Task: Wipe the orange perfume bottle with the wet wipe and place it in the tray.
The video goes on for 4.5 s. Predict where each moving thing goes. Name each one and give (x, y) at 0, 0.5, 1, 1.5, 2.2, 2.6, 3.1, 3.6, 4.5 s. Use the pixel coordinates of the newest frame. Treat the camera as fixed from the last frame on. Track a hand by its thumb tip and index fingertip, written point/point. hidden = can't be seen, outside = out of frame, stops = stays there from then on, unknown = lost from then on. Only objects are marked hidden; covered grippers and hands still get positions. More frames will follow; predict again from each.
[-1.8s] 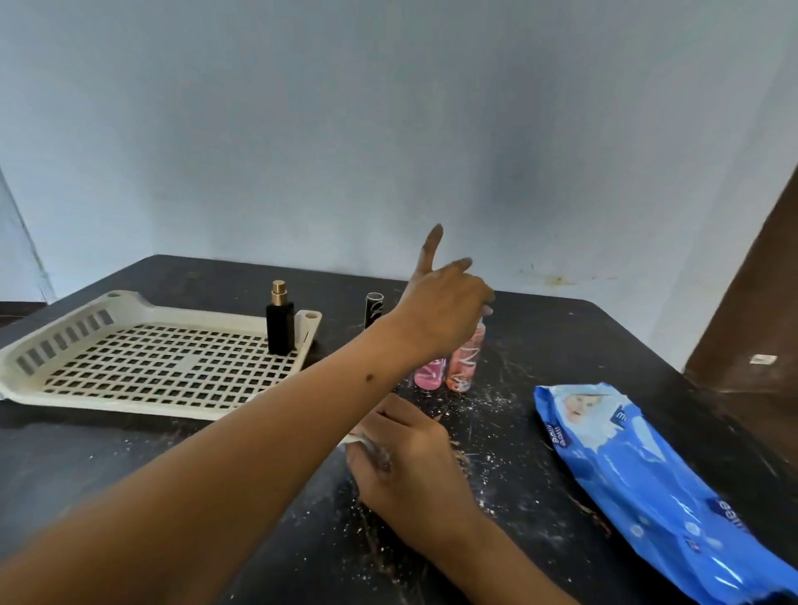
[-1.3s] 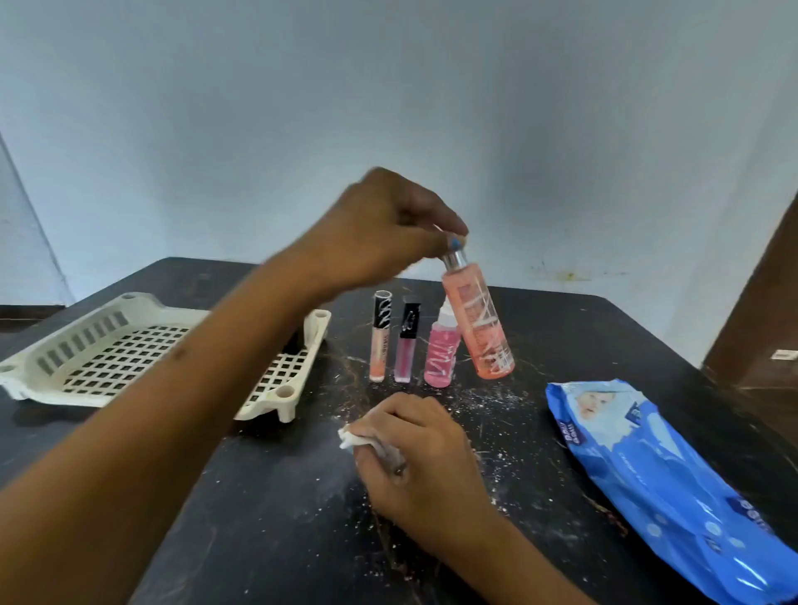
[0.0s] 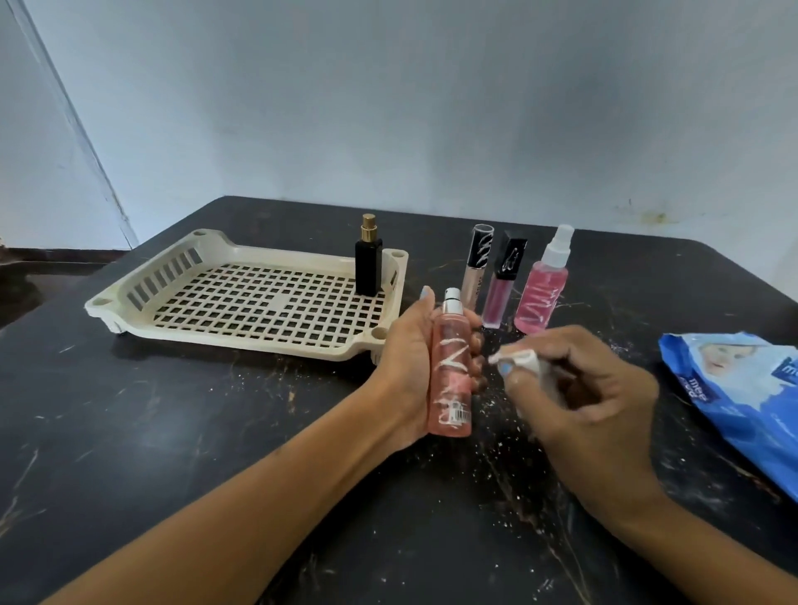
white wet wipe: (524, 363) (478, 347) (474, 346) (457, 360) (451, 382) (465, 356) (453, 405) (457, 422) (463, 434)
left hand: (434, 289)/(484, 325) (452, 308)/(490, 333) (450, 311)/(490, 327) (467, 318)/(503, 327) (465, 317)/(508, 319) (447, 313)/(496, 315) (446, 313)/(491, 314) (446, 311)/(491, 315) (446, 312)/(495, 322)
right hand: (509, 367)/(499, 357) (484, 352)/(469, 329) (491, 350)/(475, 324) (478, 359)/(457, 347) (477, 374)/(456, 373) (487, 365)/(466, 343) (483, 396)/(446, 382) (470, 428)/(446, 400) (461, 430)/(446, 404)

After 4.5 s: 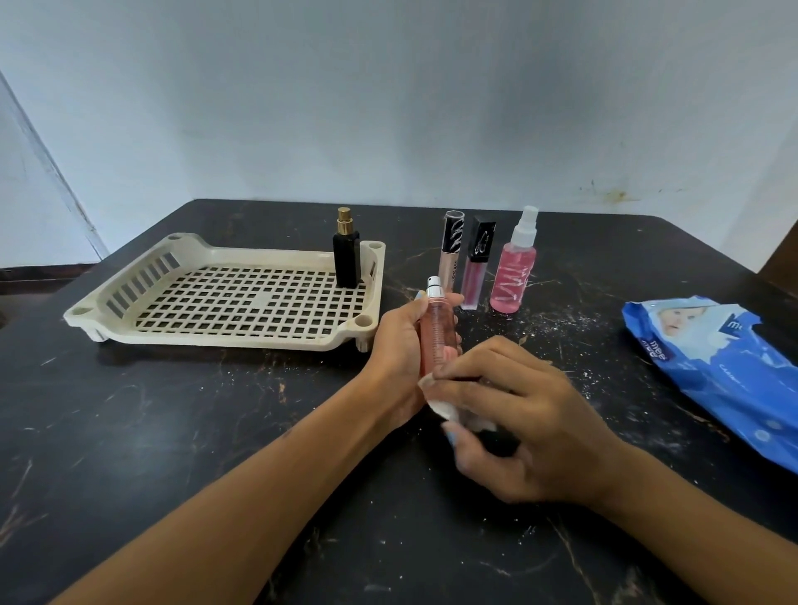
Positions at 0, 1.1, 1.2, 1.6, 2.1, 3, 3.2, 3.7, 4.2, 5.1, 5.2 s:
orange perfume bottle: (436, 341) (449, 356) (454, 359) (450, 362) (457, 370) (451, 344) (463, 357) (456, 345) (449, 331) (465, 338) (465, 339)
white wet wipe: (446, 405) (451, 341) (461, 324) (453, 366) (468, 334) (445, 379) (479, 314) (469, 323) (449, 361) (487, 306) (484, 306)
left hand: (424, 297)/(471, 302) (433, 286)/(492, 311) (430, 281)/(495, 313) (432, 265)/(495, 319) (442, 271)/(521, 333) (443, 300)/(468, 297) (469, 304)/(491, 308) (448, 293)/(475, 293) (438, 290)/(458, 290) (457, 294)/(491, 305) (462, 285)/(497, 306)
right hand: (444, 402)/(430, 380) (468, 348)/(452, 320) (482, 336)/(464, 299) (467, 360)/(448, 344) (481, 343)/(466, 317) (463, 377)/(444, 371) (490, 329)/(482, 304) (483, 337)/(471, 308) (471, 365)/(450, 345) (500, 323)/(491, 284) (497, 321)/(486, 283)

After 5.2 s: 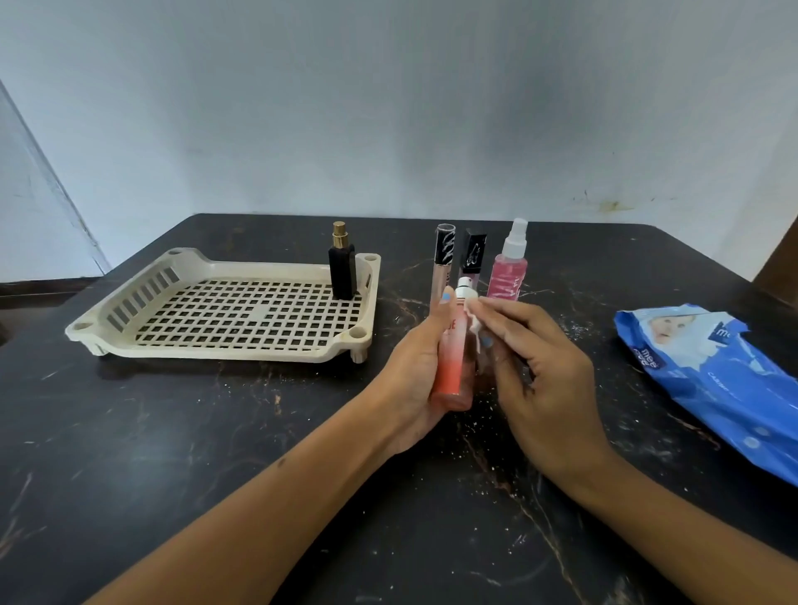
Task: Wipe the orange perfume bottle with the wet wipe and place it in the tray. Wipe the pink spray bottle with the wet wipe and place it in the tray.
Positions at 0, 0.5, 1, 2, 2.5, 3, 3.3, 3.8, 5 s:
orange perfume bottle: (456, 349) (444, 345) (418, 320) (334, 244) (305, 262) stops
pink spray bottle: (507, 273) (507, 273) (507, 273) (507, 273) (507, 273) (507, 273) (507, 273) hidden (414, 345)
white wet wipe: (475, 317) (468, 338) (427, 371) (461, 365) (456, 373) (452, 383) (450, 390) (454, 402) (438, 449)
left hand: (453, 297)/(489, 317) (447, 294)/(481, 319) (413, 269)/(474, 302) (352, 247)/(343, 227) (314, 267)/(302, 237) (321, 247)/(260, 186) (463, 175)/(458, 142) (534, 241)/(548, 221) (403, 265)/(439, 283)
right hand: (488, 331)/(476, 295) (490, 340)/(460, 309) (434, 376)/(431, 347) (472, 354)/(451, 344) (463, 364)/(446, 356) (455, 377)/(435, 367) (450, 383)/(433, 372) (454, 388)/(432, 370) (440, 429)/(418, 433)

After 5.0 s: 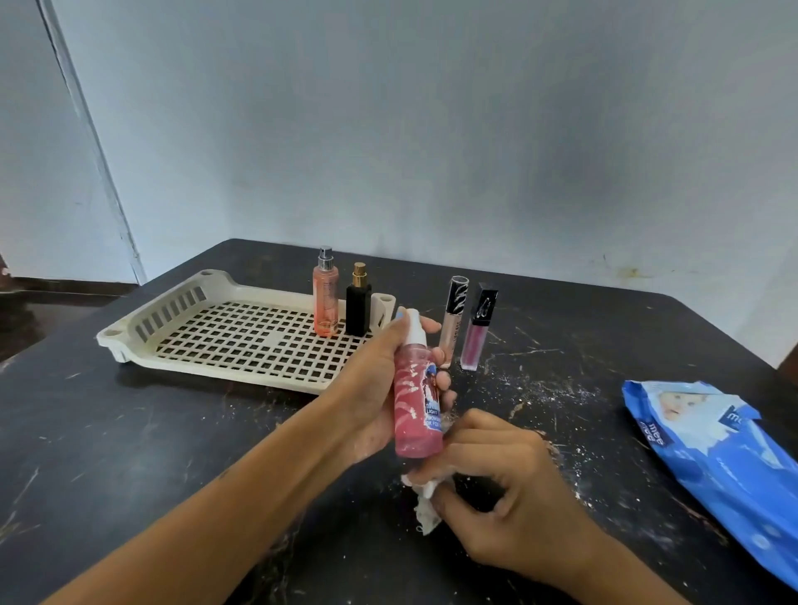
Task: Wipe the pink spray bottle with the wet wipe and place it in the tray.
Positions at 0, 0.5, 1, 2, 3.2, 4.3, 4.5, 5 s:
pink spray bottle: (416, 390) (427, 396) (435, 420) (435, 418) (438, 417) (430, 412) stops
white wet wipe: (428, 501) (491, 427) (466, 402) (451, 400) (442, 412) (419, 449) (427, 428) (418, 475)
left hand: (415, 311)/(446, 333) (420, 340)/(449, 348) (433, 348)/(465, 370) (429, 349)/(453, 367) (437, 345)/(459, 374) (422, 347)/(442, 371) (422, 348)/(443, 370) (419, 348)/(442, 382)
right hand: (432, 480)/(409, 482) (467, 419)/(477, 414) (471, 400)/(454, 368) (461, 413)/(451, 388) (465, 420)/(447, 401) (443, 449)/(419, 440) (443, 433)/(429, 421) (435, 468)/(419, 463)

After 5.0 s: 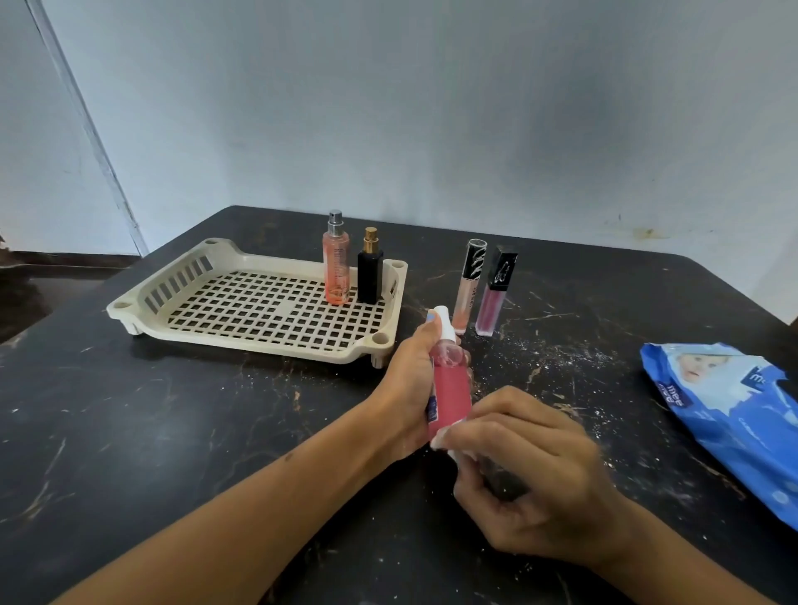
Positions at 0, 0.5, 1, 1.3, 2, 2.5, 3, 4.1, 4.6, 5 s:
pink spray bottle: (449, 380) (442, 376) (442, 380) (448, 388) (447, 384) (447, 382) (468, 403) (455, 386) (454, 373) (455, 378)
white wet wipe: (443, 440) (438, 429) (453, 431) (452, 355) (443, 428) (442, 417) (504, 353) (430, 436) (424, 418) (455, 384)
left hand: (437, 314)/(460, 349) (434, 312)/(461, 350) (433, 312)/(461, 351) (446, 320)/(478, 353) (444, 317)/(469, 353) (447, 315)/(475, 347) (482, 326)/(510, 365) (467, 323)/(498, 339) (466, 313)/(476, 344) (468, 320)/(485, 344)
right hand: (459, 433)/(443, 429) (452, 417)/(443, 426) (455, 412)/(449, 410) (473, 382)/(453, 355) (466, 433)/(452, 435) (461, 416)/(447, 414) (514, 348)/(503, 321) (452, 444)/(433, 441) (441, 418)/(431, 409) (469, 386)/(460, 370)

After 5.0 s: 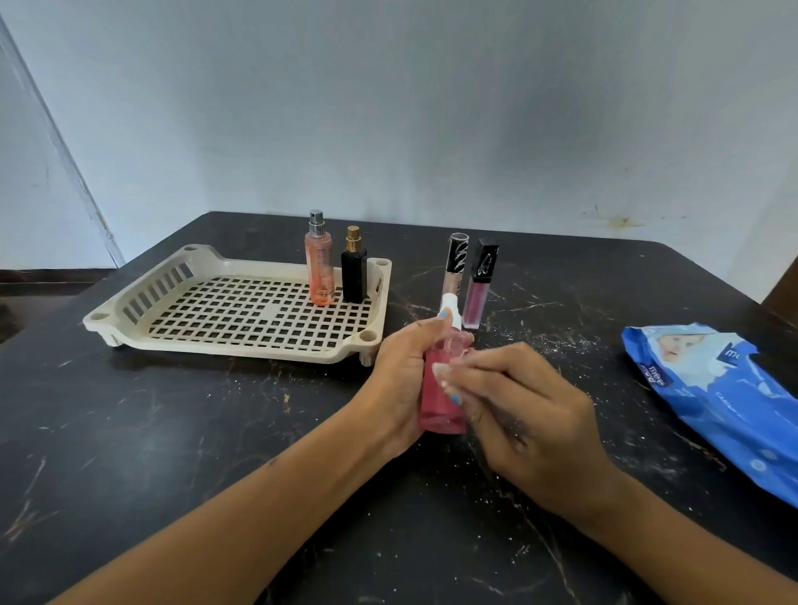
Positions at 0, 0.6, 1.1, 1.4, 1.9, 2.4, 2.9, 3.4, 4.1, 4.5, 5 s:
pink spray bottle: (444, 371) (446, 372) (452, 374) (443, 377) (459, 376) (444, 362) (464, 369) (439, 352) (442, 347) stops
white wet wipe: (444, 375) (463, 359) (472, 334) (459, 353) (490, 347) (459, 350) (487, 322) (434, 381) (432, 388) (443, 383) (441, 379)
left hand: (453, 313)/(471, 336) (457, 304)/(466, 326) (465, 316)/(471, 329) (451, 319)/(460, 320) (486, 338)/(494, 318) (440, 314)/(471, 322) (471, 334)/(487, 331) (432, 311)/(469, 327) (430, 309)/(463, 323) (432, 300)/(456, 325) (430, 304)/(468, 323)
right hand: (457, 376)/(448, 362) (472, 366)/(461, 348) (486, 357)/(473, 333) (478, 371)/(463, 350) (498, 350)/(487, 313) (473, 374)/(460, 352) (506, 339)/(501, 303) (457, 399)/(432, 385) (446, 384)/(439, 373) (441, 377)/(443, 355) (446, 374)/(442, 360)

